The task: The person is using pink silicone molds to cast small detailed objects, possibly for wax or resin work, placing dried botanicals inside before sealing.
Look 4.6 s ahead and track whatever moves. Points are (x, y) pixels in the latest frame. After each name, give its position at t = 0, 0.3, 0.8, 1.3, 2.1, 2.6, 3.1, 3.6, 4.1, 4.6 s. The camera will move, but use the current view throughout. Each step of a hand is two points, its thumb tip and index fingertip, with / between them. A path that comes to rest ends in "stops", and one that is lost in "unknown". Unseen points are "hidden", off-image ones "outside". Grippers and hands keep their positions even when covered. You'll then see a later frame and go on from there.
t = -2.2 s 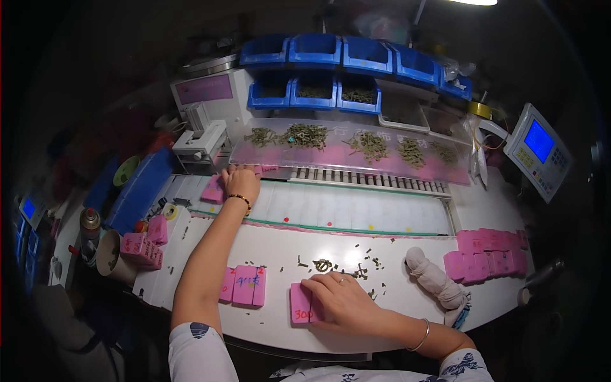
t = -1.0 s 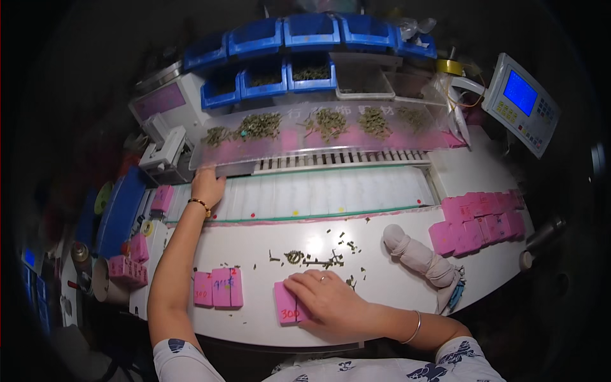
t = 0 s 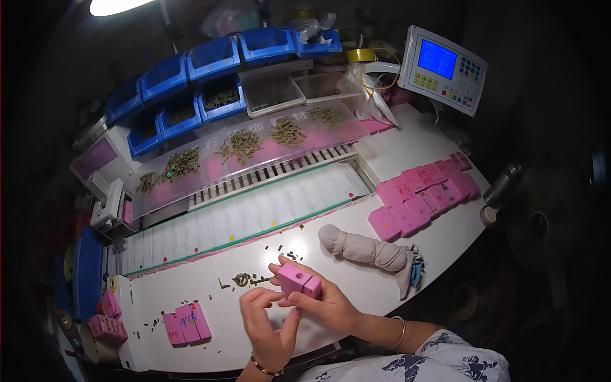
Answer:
pink hinged silicone mold marked 300: (299, 282) (297, 289) (312, 307) (294, 311) (310, 271) (286, 308) (248, 299) (267, 317) (268, 311) (257, 297)
pink and blue mold plug: hidden hidden hidden hidden (256, 313) (237, 321) stops
dark green wax ring casting: hidden hidden hidden hidden (310, 272) (274, 278) (236, 283) (257, 299) (252, 305) (257, 297)
thin dark rubber band: (305, 284) (302, 294) hidden hidden hidden (269, 288) hidden hidden hidden hidden
left hand: (296, 308)/(277, 295) (305, 313)/(297, 309) (265, 304)/(290, 293) (287, 314)/(308, 322) (248, 311)/(234, 318) (306, 329)/(281, 270) (204, 284)/(237, 252) (237, 285)/(255, 284) (234, 283)/(251, 289) (217, 282)/(242, 281)
right hand: (288, 300)/(279, 263) (289, 308)/(285, 263) (311, 314)/(284, 295) (291, 331)/(274, 282) (331, 252)/(298, 249) (293, 329)/(279, 282) (282, 348)/(278, 323) (272, 301)/(259, 284) (272, 310)/(268, 304) (259, 307)/(256, 291)

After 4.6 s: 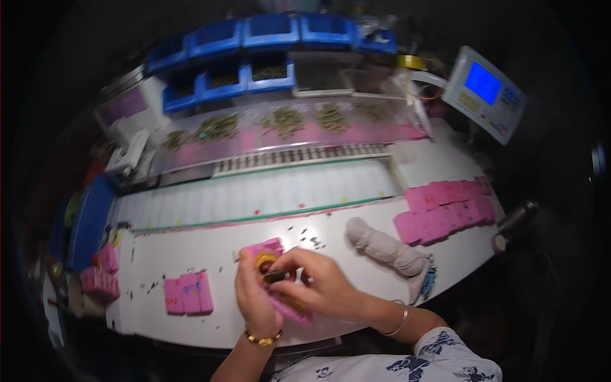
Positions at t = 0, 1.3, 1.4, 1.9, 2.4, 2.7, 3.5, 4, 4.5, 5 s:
pink hinged silicone mold marked 300: (274, 277) (291, 308) (297, 307) (290, 308) (299, 307) (246, 308) (219, 258) (290, 269) (235, 263) (237, 265)
cloth powder pouch: (391, 252) (391, 252) (391, 252) (391, 252) (391, 252) (391, 252) (366, 243) (321, 269) (302, 297) (289, 305)
dark green wax ring casting: (275, 277) (313, 247) (298, 262) (285, 269) (293, 271) (242, 264) hidden hidden hidden hidden
left hand: (235, 254)/(261, 258) (277, 263)/(294, 267) (293, 272)/(300, 269) (284, 272)/(289, 279) (292, 276)/(291, 285) (234, 264)/(245, 274) (178, 222)/(217, 219) (258, 232)/(299, 249) (193, 240)/(241, 220) (197, 236)/(244, 223)
right hand: (275, 288)/(275, 271) (321, 239)/(313, 244) (307, 254)/(299, 259) (307, 261)/(305, 253) (312, 252)/(311, 257) (311, 261)/(310, 257) (373, 256)/(364, 227) (331, 275)/(299, 260) (313, 307)/(273, 296) (303, 315)/(264, 305)

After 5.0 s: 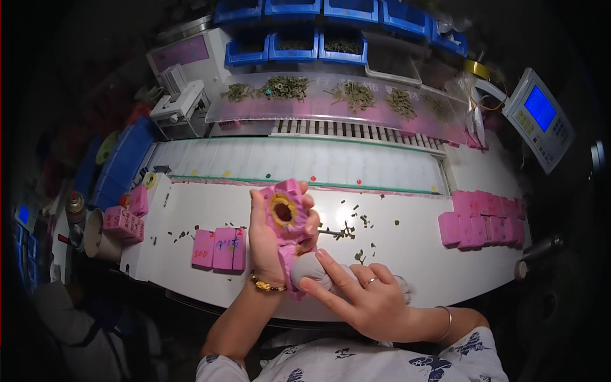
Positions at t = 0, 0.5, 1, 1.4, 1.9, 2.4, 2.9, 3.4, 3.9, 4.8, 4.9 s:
pink hinged silicone mold marked 300: (287, 227) (245, 224) (255, 222) (309, 227) (342, 240) (350, 244) (351, 254) (356, 249) (348, 242) (352, 267) (347, 265)
pink and blue mold plug: (308, 266) (308, 266) (344, 247) (370, 232) (376, 227) (356, 246) hidden hidden hidden (348, 246) (345, 247)
cloth powder pouch: (344, 277) (418, 250) stops
thin dark rubber band: hidden hidden hidden hidden hidden (320, 233) (317, 240) (313, 233) (305, 243) (321, 235) (319, 235)
left hand: (251, 189)/(305, 185) (199, 192)/(239, 178) (239, 204)/(250, 193) (309, 241)/(303, 220) (342, 259)/(331, 219) (347, 265)/(341, 237) (343, 262)/(339, 249) (351, 259)/(339, 232) (345, 258)/(335, 236) (337, 248)/(342, 233) (336, 248)/(342, 232)
right hand: (343, 291)/(310, 274) (329, 287)/(318, 252) (343, 314)/(336, 303) (375, 225)/(373, 221) (380, 226)/(379, 219) (361, 256)/(359, 241) (351, 263)/(356, 251) (354, 260)/(362, 241) (366, 242)/(364, 235) (357, 243)/(353, 222) (356, 243)/(349, 226)

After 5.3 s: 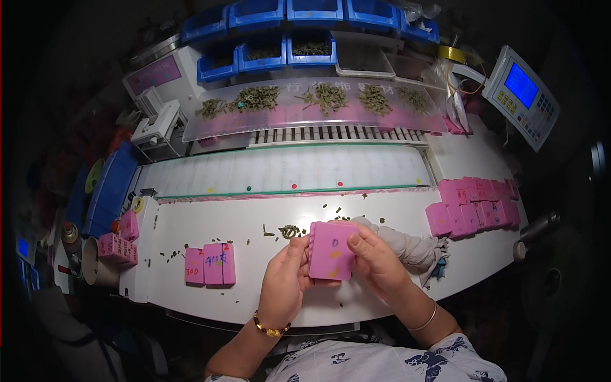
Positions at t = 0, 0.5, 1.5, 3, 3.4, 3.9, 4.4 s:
pink hinged silicone mold marked 300: (331, 251) (350, 262) (353, 272) (226, 160) stops
thin dark rubber band: (302, 245) (301, 251) (339, 263) hidden hidden hidden hidden
left hand: (299, 237)/(325, 238) (334, 272)/(325, 251) (327, 278)/(347, 248) (228, 170)/(211, 168) (238, 218)/(225, 193) (236, 244)/(219, 222) (242, 281)/(227, 249)
right hand: (352, 233)/(331, 229) (341, 280)/(351, 255) (362, 275)/(352, 258) (520, 143)/(529, 137) (522, 143)/(522, 134) (520, 134)/(519, 127) (431, 196)/(429, 182)

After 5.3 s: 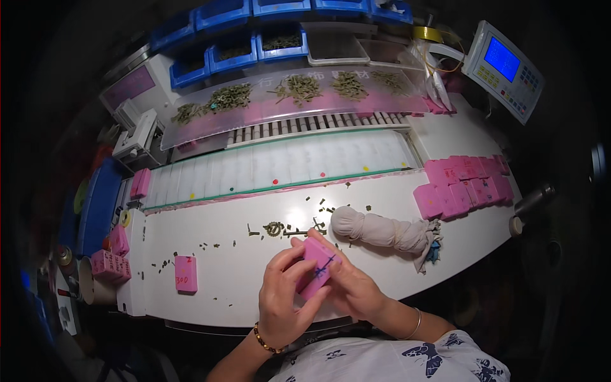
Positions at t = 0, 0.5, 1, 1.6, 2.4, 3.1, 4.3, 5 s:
pink mold half with blue writing: (318, 265) (319, 259) (327, 281) (312, 275) (275, 259) (263, 283) stops
pink mold half with green cavity: (327, 262) (329, 253) (329, 273) (324, 268) (337, 252) (303, 278) (306, 283) (306, 300)
dark green wax filigree pendant: hidden hidden hidden hidden (340, 254) (306, 281) (303, 246) (299, 263)
thin dark rubber band: (323, 268) (335, 265) (332, 279) (285, 267) hidden hidden hidden hidden
left hand: (323, 288)/(310, 260) (323, 281)/(320, 276) (323, 295)/(344, 290) (326, 294)/(290, 241) (256, 251)/(279, 245) (272, 260)/(317, 260) (289, 258)/(302, 254) (307, 279)/(312, 275)
right hand: (334, 258)/(311, 235) (329, 272)/(322, 234) (338, 284)/(314, 265) (322, 294)/(314, 244) (355, 237)/(331, 221) (319, 271)/(305, 261) (328, 257)/(333, 251) (325, 283)/(319, 275)

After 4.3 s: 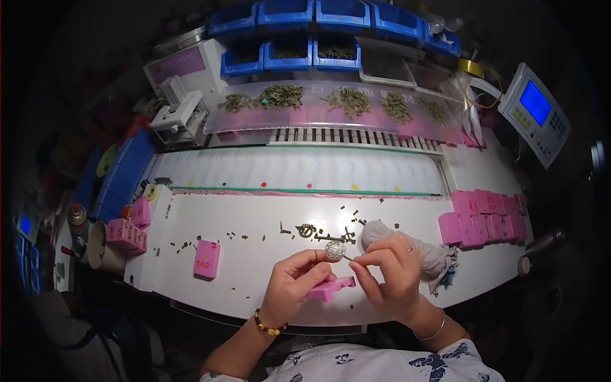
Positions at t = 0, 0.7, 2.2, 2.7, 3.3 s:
pink mold half with green cavity: (329, 286) (326, 302) (115, 146) (321, 224) (270, 256)
cloth powder pouch: (412, 250) (412, 250) (384, 243) (362, 257) (353, 268)
dark green wax filigree pendant: (335, 250) (327, 266) hidden hidden hidden
left hand: (318, 260)/(330, 258) (331, 283)/(336, 279) (95, 130)/(115, 129) (288, 204)/(325, 221) (284, 259)/(264, 237)
right hand: (357, 264)/(364, 259) (349, 288)/(346, 280) (400, 253)/(396, 230) (365, 265)/(335, 242) (351, 285)/(320, 263)

